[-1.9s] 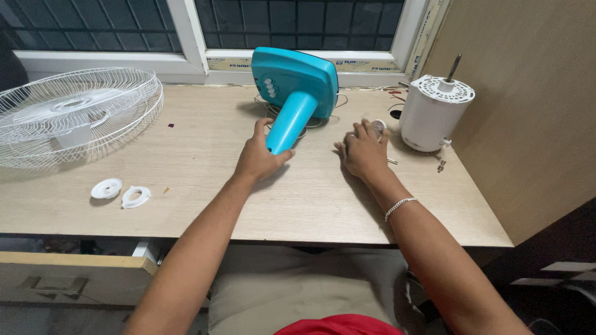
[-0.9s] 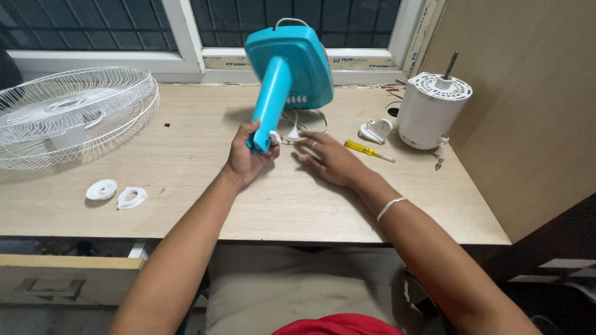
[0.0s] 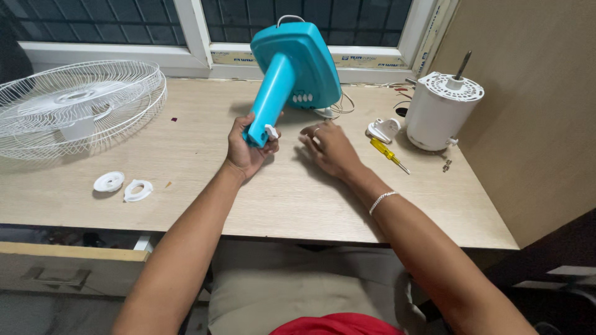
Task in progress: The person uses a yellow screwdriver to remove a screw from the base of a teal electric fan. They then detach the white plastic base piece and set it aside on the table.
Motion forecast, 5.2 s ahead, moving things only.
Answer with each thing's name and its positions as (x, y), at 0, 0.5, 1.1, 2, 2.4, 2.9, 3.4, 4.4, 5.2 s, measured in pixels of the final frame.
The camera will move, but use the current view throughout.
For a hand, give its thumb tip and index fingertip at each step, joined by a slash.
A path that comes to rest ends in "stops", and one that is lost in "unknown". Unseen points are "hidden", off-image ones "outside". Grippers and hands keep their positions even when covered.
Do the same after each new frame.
teal fan base with stand: (288, 76) (295, 81) (295, 83) (266, 93) stops
white wing knob screw: (271, 132) (279, 140) (296, 144) (293, 138) (292, 142) (294, 140) (290, 140) stops
left hand: (249, 111)/(280, 113) (263, 121)/(278, 134) (281, 133)/(287, 132) (286, 139)/(282, 132) (282, 142)/(273, 123) (259, 143)/(278, 137) (266, 134)/(267, 123) (277, 128)/(249, 120) (276, 129)/(248, 121)
right hand: (302, 140)/(303, 135) (278, 125)/(280, 133) (292, 127)/(296, 132) (289, 138)/(295, 132) (295, 155)/(295, 140) (300, 142)/(297, 131) (288, 151)/(290, 124) (280, 160)/(277, 129) (290, 136)/(287, 117)

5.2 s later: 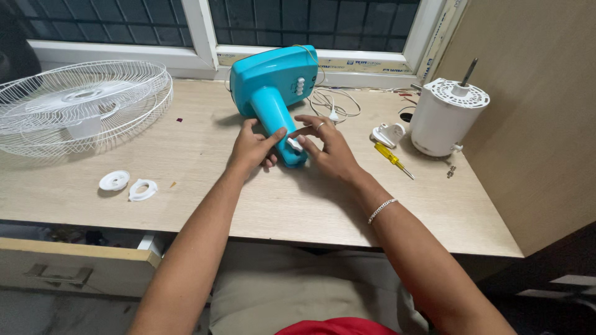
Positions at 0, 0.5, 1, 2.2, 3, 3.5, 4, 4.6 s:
right hand: (298, 138)/(295, 119) (302, 133)/(304, 113) (295, 139)/(293, 120) (303, 132)/(303, 112) (300, 133)/(298, 117) (305, 128)/(300, 118) (296, 140)/(292, 123) (289, 157)/(287, 141)

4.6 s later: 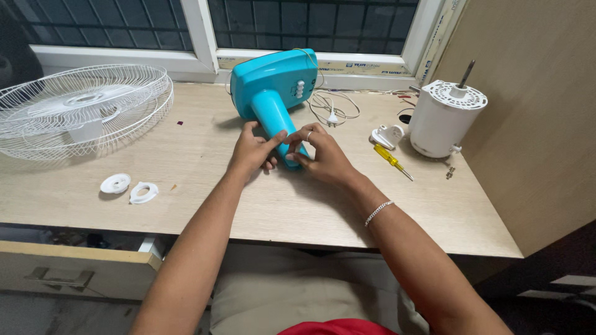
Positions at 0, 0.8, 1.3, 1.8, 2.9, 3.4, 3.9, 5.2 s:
left hand: (285, 133)/(257, 124) (287, 141)/(280, 139) (284, 136)/(280, 139) (286, 142)/(285, 144) (288, 146)/(284, 144) (287, 145)/(284, 143) (286, 143)/(285, 144) (289, 140)/(288, 148)
right hand: (288, 159)/(286, 143) (295, 149)/(293, 138) (298, 148)/(291, 138) (301, 146)/(293, 141) (289, 158)/(288, 148) (292, 150)/(291, 133) (295, 148)/(287, 135) (300, 148)/(288, 140)

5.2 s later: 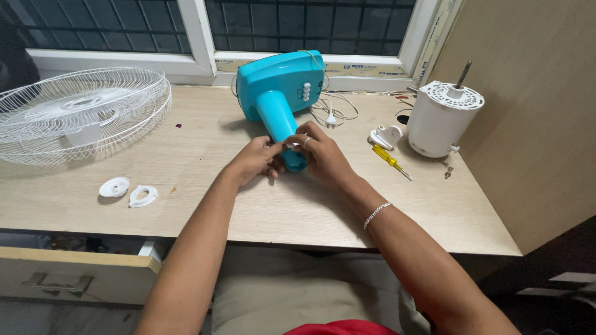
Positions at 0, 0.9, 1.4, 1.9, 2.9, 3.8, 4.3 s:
right hand: (299, 149)/(287, 141) (300, 150)/(289, 143) (288, 159)/(288, 150) (301, 147)/(292, 142) (296, 149)/(290, 139) (288, 158)/(290, 148) (301, 153)/(286, 144)

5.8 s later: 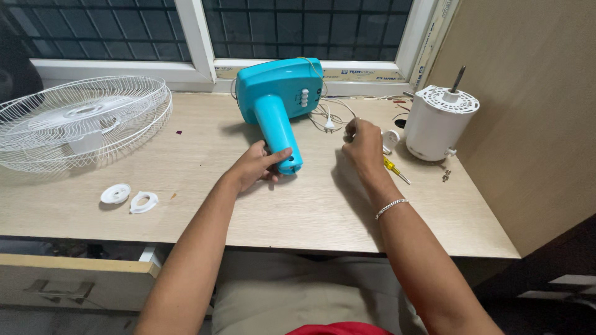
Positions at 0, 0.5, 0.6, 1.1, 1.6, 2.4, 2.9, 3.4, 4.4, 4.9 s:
white wing knob screw: (348, 138) hidden hidden hidden (362, 149) (362, 149) (362, 149) (362, 149) hidden hidden
white power cord with plug: (331, 115) (331, 115) (331, 115) (331, 115) (331, 115) (331, 115) (331, 115) (331, 115) (331, 115) (246, 133)
left hand: (291, 149)/(282, 150) (292, 152)/(280, 148) (292, 151)/(280, 148) (291, 151)/(279, 147) (293, 152)/(281, 143) (278, 132)/(281, 143) (284, 140)/(281, 145) (289, 147)/(287, 147) (262, 124)/(253, 131) (233, 115)/(252, 125)
right hand: (349, 138)/(348, 129) (359, 147)/(356, 143) (359, 148)/(358, 144) (318, 138)/(321, 135) (306, 138)/(301, 135) (305, 138)/(299, 139) (294, 151)/(300, 135) (303, 140)/(310, 124) (360, 103)/(336, 111) (355, 106)/(349, 104)

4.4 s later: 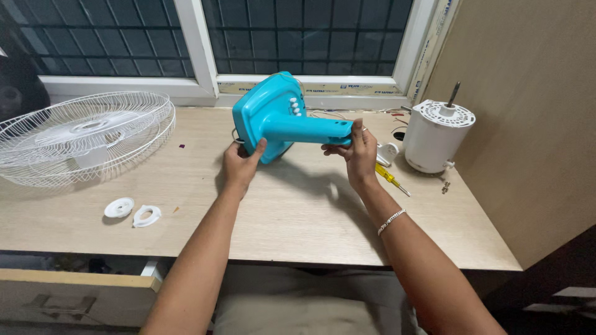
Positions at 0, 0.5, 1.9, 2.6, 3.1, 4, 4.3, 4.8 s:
teal fan base with stand: (284, 123) (287, 127) (301, 135) (297, 149) (290, 148) (286, 143) (287, 143) (349, 111)
white power cord with plug: (321, 114) (254, 155) (269, 176) (281, 196) (275, 197) (272, 192) (278, 192) (295, 170)
left hand: (265, 142)/(256, 148) (237, 133)/(256, 142) (249, 161)/(247, 144) (256, 139)/(258, 134) (257, 146)/(258, 141) (256, 136)/(256, 139) (258, 135)/(255, 139) (283, 155)/(273, 133)
right hand: (360, 121)/(336, 128) (355, 123)/(349, 122) (357, 123)/(359, 122) (359, 125)/(342, 138) (348, 128)/(335, 137) (343, 131)/(321, 130) (316, 154)/(327, 130) (360, 126)/(376, 117)

